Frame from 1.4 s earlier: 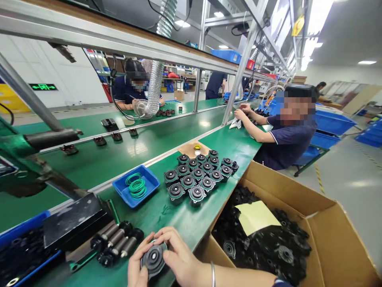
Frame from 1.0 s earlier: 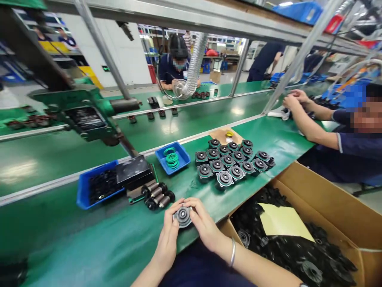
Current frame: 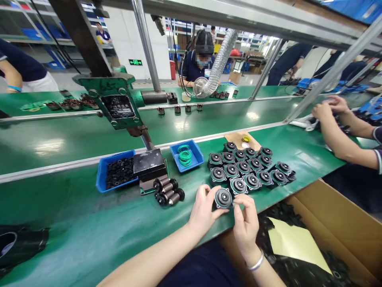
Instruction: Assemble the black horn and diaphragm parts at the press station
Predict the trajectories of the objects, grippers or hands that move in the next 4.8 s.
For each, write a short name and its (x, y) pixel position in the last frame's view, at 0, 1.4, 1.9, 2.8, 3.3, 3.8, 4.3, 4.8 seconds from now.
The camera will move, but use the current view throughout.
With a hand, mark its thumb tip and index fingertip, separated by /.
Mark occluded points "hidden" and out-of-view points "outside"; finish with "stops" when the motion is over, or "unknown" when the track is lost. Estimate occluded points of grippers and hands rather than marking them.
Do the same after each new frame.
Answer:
black housing with round end cap: (223, 199) (223, 189) stops
metal rotor with black end cap: hidden (165, 203) (150, 231) (159, 205) (159, 202) (160, 199) (140, 224) (141, 232)
left hand: (224, 209)/(219, 188) (154, 216)/(159, 196) (147, 239)/(151, 228) (122, 165)/(123, 162) (130, 163)/(127, 159) (118, 158)/(120, 158) (120, 226)/(125, 223) (125, 234)/(138, 218)
right hand: (240, 208)/(236, 205) (173, 214)/(163, 210) (159, 226)/(155, 215) (167, 209)/(166, 201) (167, 207)/(168, 198) (168, 203)/(169, 196) (148, 228)/(155, 217) (156, 239)/(140, 245)

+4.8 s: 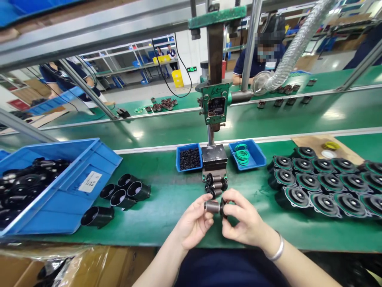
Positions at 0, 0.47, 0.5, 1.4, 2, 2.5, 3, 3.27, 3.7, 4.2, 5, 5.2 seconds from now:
metal rotor with black end cap: (215, 207) (209, 207) (209, 207) (214, 209) (211, 221) (188, 223) (194, 218) (197, 215) (200, 215) (209, 208) (205, 207) (206, 206)
black cylindrical housing: (138, 191) (138, 191) (138, 191) (177, 206) (200, 220) (189, 222) (194, 219) (197, 218) (200, 218) (208, 211) stops
left hand: (206, 204)/(209, 196) (188, 210)/(183, 192) (178, 206)/(172, 192) (189, 202)/(175, 195) (194, 214)/(197, 208) (201, 228)/(197, 203) unknown
right hand: (226, 218)/(220, 217) (220, 214)/(222, 208) (220, 213)/(222, 208) (223, 214)/(227, 208) (211, 226)/(218, 217) (199, 220)/(196, 217) (166, 225)/(162, 210) (227, 208)/(217, 219) (235, 184)/(230, 185) (243, 156)/(243, 159) (218, 210)/(216, 210) (217, 221)/(218, 212)

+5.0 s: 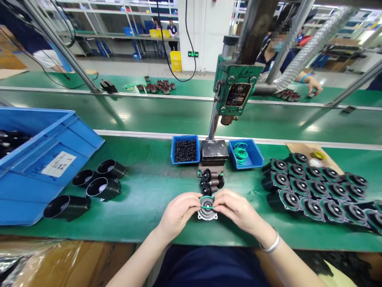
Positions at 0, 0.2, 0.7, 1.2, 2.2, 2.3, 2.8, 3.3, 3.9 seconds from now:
metal rotor with black end cap: (207, 207) (207, 207) (206, 209) (213, 224) hidden hidden (288, 156) stops
black cylindrical housing: (207, 211) (207, 211) (206, 213) (212, 227) hidden hidden (286, 158) stops
green rubber O-ring: (208, 203) (208, 205) (206, 211) hidden hidden hidden hidden hidden hidden
metal rotor with black end cap: hidden hidden hidden (211, 189) (211, 189) (211, 189) (215, 190) (220, 190) (207, 192)
left hand: (199, 207)/(202, 208) (198, 208)/(201, 208) (197, 219)/(203, 220) (208, 226)/(211, 204) (213, 220)/(222, 205) (210, 218)/(218, 204) (204, 195)/(216, 176) (203, 193)/(208, 177) (204, 199)/(207, 191)
right hand: (216, 209)/(213, 209) (214, 220)/(215, 211) (215, 222)/(210, 220) (212, 241)/(207, 212) (254, 148)/(252, 147) (245, 152)/(244, 152) (211, 193)/(203, 183) (214, 190)/(214, 183) (216, 197)/(213, 187)

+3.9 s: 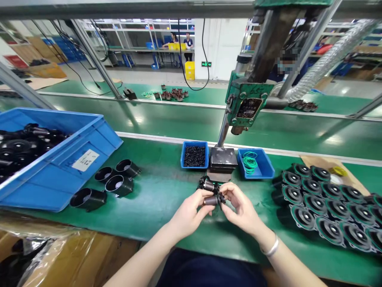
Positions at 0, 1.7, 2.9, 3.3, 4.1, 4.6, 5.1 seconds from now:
metal rotor with black end cap: (214, 199) (218, 202) (224, 197) (223, 194) (227, 196) stops
black cylindrical housing: (128, 168) (128, 168) (128, 168) (128, 168) (128, 168) (148, 171) (184, 207)
right hand: (223, 205)/(220, 194) (226, 210)/(227, 201) (232, 210)/(233, 203) (230, 205)/(234, 198) (233, 206)/(240, 200) (231, 200)/(237, 195) (231, 200)/(236, 195)

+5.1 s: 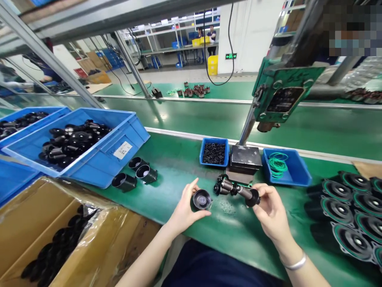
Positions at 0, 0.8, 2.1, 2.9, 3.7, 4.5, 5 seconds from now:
metal rotor with black end cap: (248, 195) (248, 196) (245, 222) hidden (242, 217) (239, 213) (242, 213)
black cylindrical housing: (201, 201) (198, 203) (240, 221) hidden (243, 218) (239, 216) (245, 215)
green rubber O-ring: hidden hidden hidden hidden hidden (278, 163) (242, 208)
left hand: (208, 213)/(197, 179) (214, 216)/(196, 180) (229, 219)/(229, 208) (245, 228)/(242, 207) (244, 226)/(239, 204) (243, 227)/(237, 201) (233, 213)/(237, 214)
right hand: (252, 202)/(258, 197) (250, 202)/(257, 197) (243, 233)/(249, 222) (220, 223)/(213, 194) (280, 165)/(281, 162) (281, 162)/(280, 166) (252, 218)/(248, 219)

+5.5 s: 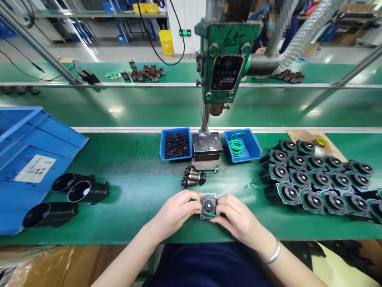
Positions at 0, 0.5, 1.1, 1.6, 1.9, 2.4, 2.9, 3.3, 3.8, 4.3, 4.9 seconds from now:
metal rotor with black end cap: (209, 205) (212, 206) (214, 210) (219, 213) (221, 211) (227, 226) (256, 239) (233, 228) (224, 220) (224, 217) (264, 175)
black cylindrical housing: (208, 208) (207, 208) (211, 211) (217, 215) (219, 213) (221, 225) (246, 232) (226, 226) (222, 222) (221, 218) (261, 178)
green rubber O-ring: (209, 207) (212, 208) (213, 210) (219, 214) (221, 212) (226, 226) (257, 239) (231, 228) (224, 221) (224, 217) (264, 176)
left hand: (198, 208)/(204, 212) (217, 221)/(204, 184) (217, 225)/(211, 196) (209, 215)/(217, 205) (223, 226)/(217, 203) (214, 238)/(217, 207) (195, 216)/(195, 199) (195, 216)/(196, 200) (229, 232)/(219, 196) (229, 229)/(223, 201) (259, 191)/(261, 164)
right hand: (215, 221)/(213, 215) (223, 207)/(214, 190) (259, 203)/(251, 211) (228, 214)/(222, 205) (228, 229)/(222, 218) (220, 229)/(227, 207) (235, 239)/(236, 226) (228, 233)/(238, 214) (240, 238)/(236, 215) (268, 228)/(262, 234) (304, 176)/(299, 169)

